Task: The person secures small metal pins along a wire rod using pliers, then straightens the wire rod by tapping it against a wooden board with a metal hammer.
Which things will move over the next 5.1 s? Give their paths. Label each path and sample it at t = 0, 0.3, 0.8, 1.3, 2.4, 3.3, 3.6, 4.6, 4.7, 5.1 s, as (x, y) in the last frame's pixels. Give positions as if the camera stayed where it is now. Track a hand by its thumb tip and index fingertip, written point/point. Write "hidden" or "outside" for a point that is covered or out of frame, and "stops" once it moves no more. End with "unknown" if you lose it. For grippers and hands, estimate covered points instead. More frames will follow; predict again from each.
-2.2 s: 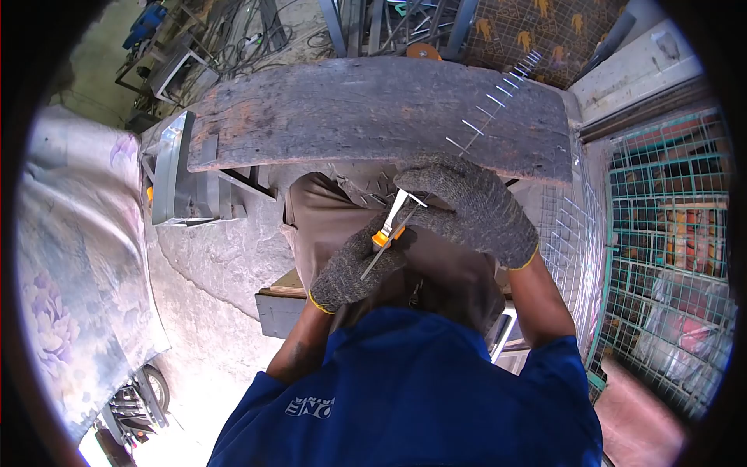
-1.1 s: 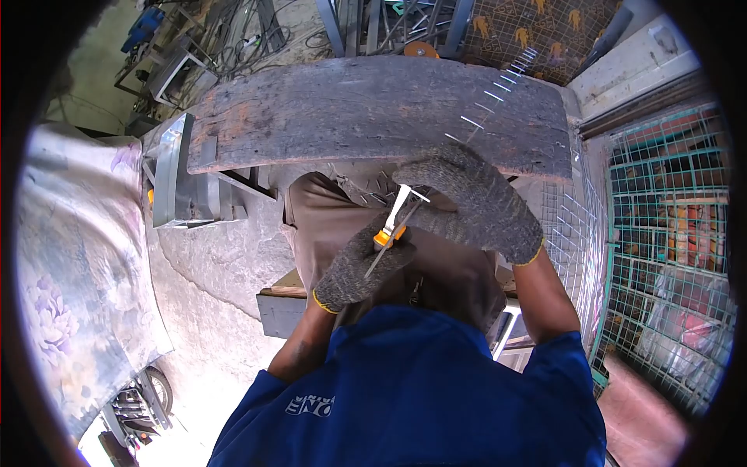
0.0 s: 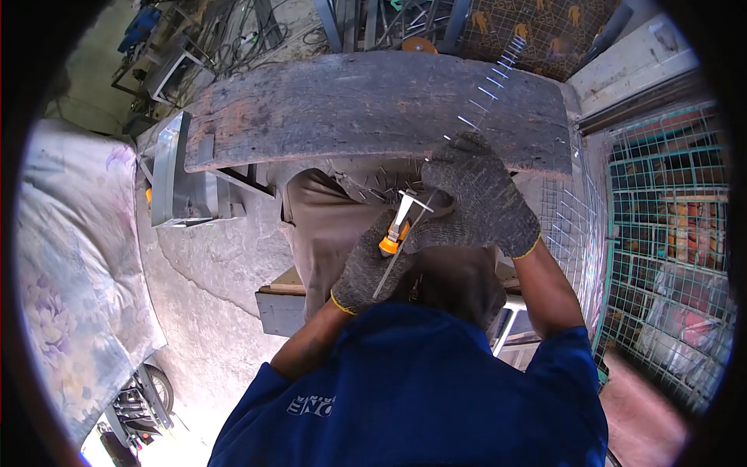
orange-handled pliers: (392, 238) (384, 233) (388, 222) (396, 224) (401, 240) (403, 236) (398, 244) (416, 235) stops
wire rod with cross pins: (474, 128) (475, 128) (429, 169) (420, 197) (458, 199) (449, 204) (442, 203) (454, 223) (457, 224) (454, 231)
left hand: (410, 255)/(403, 220) (399, 238)/(392, 212) (404, 243)/(405, 223) (405, 249)/(404, 221) (410, 265)/(413, 230) (419, 252)/(421, 231) (417, 261)/(418, 244) (419, 255)/(423, 222) stops
right hand: (424, 223)/(429, 175) (417, 222)/(424, 178) (420, 189)/(425, 147) (424, 209)/(414, 169) (449, 225)/(454, 162) (436, 228)/(438, 188) (434, 227)/(442, 186) (439, 235)/(449, 148) (439, 239)/(448, 152) (438, 242)/(446, 155)

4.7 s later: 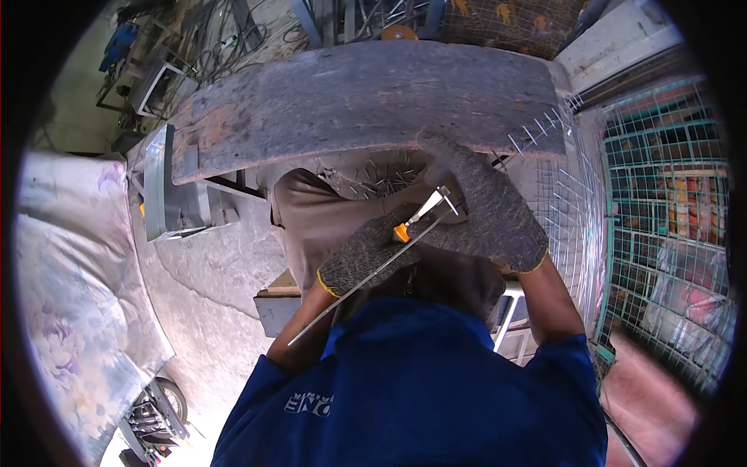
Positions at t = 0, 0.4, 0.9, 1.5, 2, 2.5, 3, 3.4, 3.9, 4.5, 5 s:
orange-handled pliers: (405, 229) (407, 231) (405, 229) (407, 229) (411, 231) (413, 230) (413, 234) (389, 209) (393, 215) (372, 213) (394, 244)
wire rod with cross pins: (442, 217) (440, 224) (440, 222) (459, 197) (458, 208) (463, 213) (457, 212) (444, 198) (434, 193) (411, 213) (436, 240)
left hand: (412, 249)/(411, 213) (412, 249)/(412, 214) (415, 249)/(413, 211) (421, 249)/(416, 222) (421, 245)/(422, 221) (418, 246)/(422, 219) (416, 239)/(422, 216) (399, 219)/(396, 195) (394, 231)/(401, 223) (389, 233)/(394, 220) (393, 267)/(394, 242)
right hand: (425, 233)/(427, 142) (423, 237)/(424, 146) (424, 231)/(425, 143) (464, 209)/(470, 149) (458, 217)/(469, 186) (466, 223)/(477, 191) (450, 230)/(460, 165) (438, 218)/(446, 171) (438, 199)/(435, 155) (426, 222)/(409, 195) (428, 235)/(426, 189)

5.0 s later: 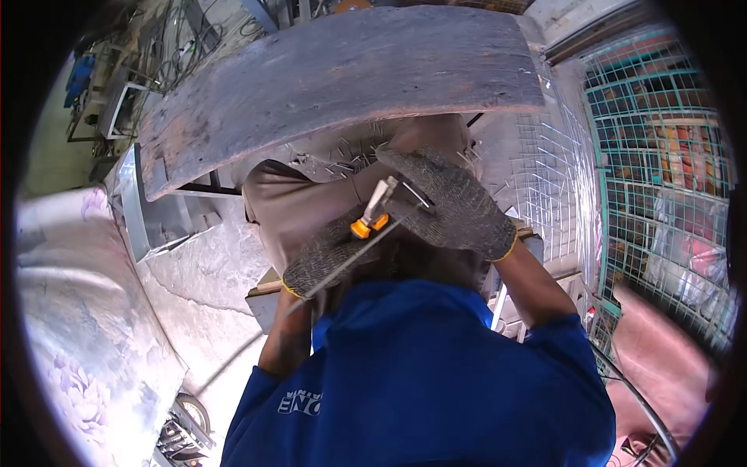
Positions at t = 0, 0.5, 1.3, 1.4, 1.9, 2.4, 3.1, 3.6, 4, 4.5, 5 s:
orange-handled pliers: (368, 223) (368, 228) (365, 228) (366, 228) (370, 225) (373, 225) (374, 226) (372, 226) (376, 227) (352, 204) (377, 218)
wire rod with cross pins: (409, 214) (396, 223) (393, 213) (393, 213) (390, 206) (390, 210) (384, 209) (384, 210) (383, 215) (386, 188) (361, 208)
left hand: (370, 247)/(368, 221) (343, 243)/(348, 220) (346, 246)/(350, 226) (360, 248)/(361, 222) (382, 241)/(381, 222) (366, 244)/(370, 220) (349, 234)/(363, 223) (362, 240)/(370, 219) (375, 240)/(384, 222) (370, 216)/(366, 208) (388, 244)/(386, 226)
right hand: (399, 210)/(389, 160) (397, 223)/(387, 163) (389, 223)/(382, 165) (388, 223)/(382, 164) (424, 217)/(425, 161) (411, 212)/(419, 182) (409, 211)/(420, 179) (404, 217)/(420, 188) (398, 212)/(428, 197) (408, 213)/(432, 191) (389, 214)/(396, 148)

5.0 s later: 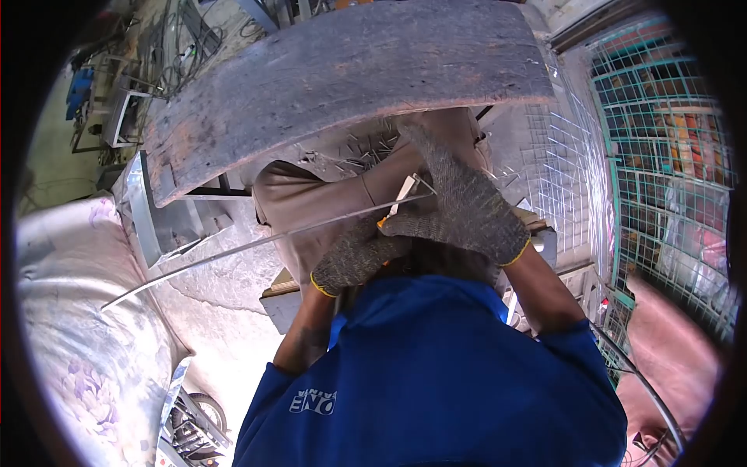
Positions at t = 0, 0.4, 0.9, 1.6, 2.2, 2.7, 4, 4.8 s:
orange-handled pliers: (390, 217) (411, 205) (410, 206) (404, 227) (380, 202) (401, 217) (419, 212) (404, 231)
wire rod with cross pins: (373, 209) (373, 222) (371, 227) (374, 229) (362, 212) (352, 239) (353, 240) (350, 246)
left hand: (401, 243)/(399, 225) (412, 250)/(406, 241) (370, 232)/(400, 234) (426, 249)/(422, 229) (392, 217)/(385, 194) (377, 241)/(399, 229) (357, 219)/(400, 222) (427, 246)/(421, 238)
right hand: (402, 214)/(407, 146) (410, 215)/(413, 164) (402, 231)/(420, 148) (446, 223)/(447, 175) (447, 216)/(460, 195) (406, 238)/(425, 146) (417, 236)/(428, 150) (435, 227)/(443, 188)

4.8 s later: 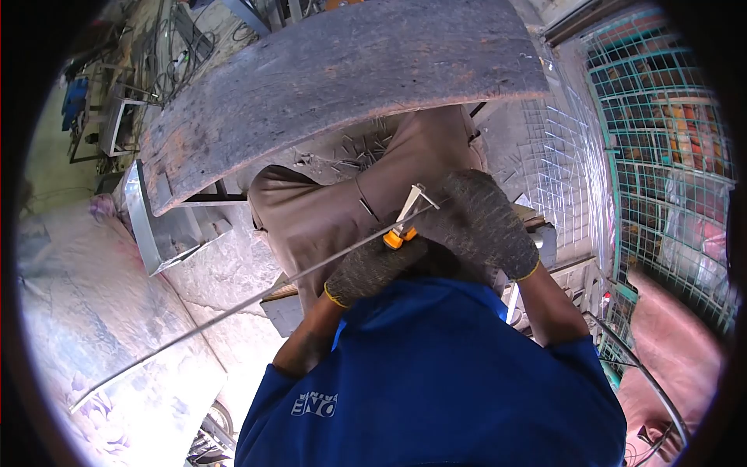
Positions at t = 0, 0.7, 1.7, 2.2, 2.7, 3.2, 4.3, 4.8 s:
orange-handled pliers: (398, 233) (381, 206) (334, 217) (372, 214) (320, 195) (377, 222) hidden (405, 235)
wire rod with cross pins: (343, 251) (348, 210) (315, 244) (314, 241) (313, 240) (335, 289) (333, 260) (320, 238)
left hand: (421, 248)/(416, 240) (388, 213)/(390, 202) (347, 241)/(351, 232) (378, 233)/(378, 228) (327, 209)/(336, 200) (380, 245)/(381, 217) unknown
right hand: (428, 229)/(436, 190) (427, 225)/(467, 211) (420, 227)/(428, 211) (423, 227)/(423, 208) (419, 226)/(428, 209) (419, 224)/(415, 176) (423, 226)/(424, 169) (427, 225)/(423, 178)

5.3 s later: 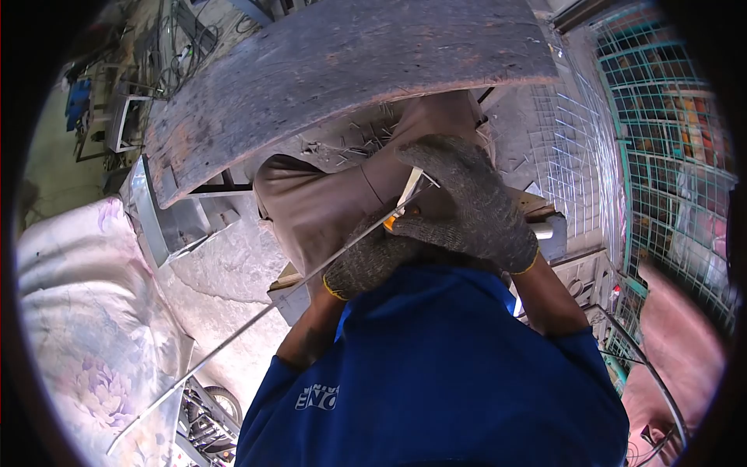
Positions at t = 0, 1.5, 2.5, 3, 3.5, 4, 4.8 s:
orange-handled pliers: (396, 215) (381, 195) (397, 214) (400, 216) (392, 214) (400, 227) (403, 227)
wire rod with cross pins: (317, 270) (307, 156) (281, 216) (278, 197) (283, 220) (318, 299) (319, 302)
left hand: (388, 229)/(405, 214) (400, 209)/(398, 196) (399, 235)/(398, 225) (376, 225)/(391, 218) (409, 236)/(410, 228) (407, 243)/(407, 219) (409, 243)/(410, 222)
right hand: (417, 216)/(414, 154) (415, 204)/(417, 150) (424, 202)/(431, 105) (424, 203)/(421, 141) (444, 211)/(437, 158) (432, 219)/(456, 193) (433, 225)/(456, 189)

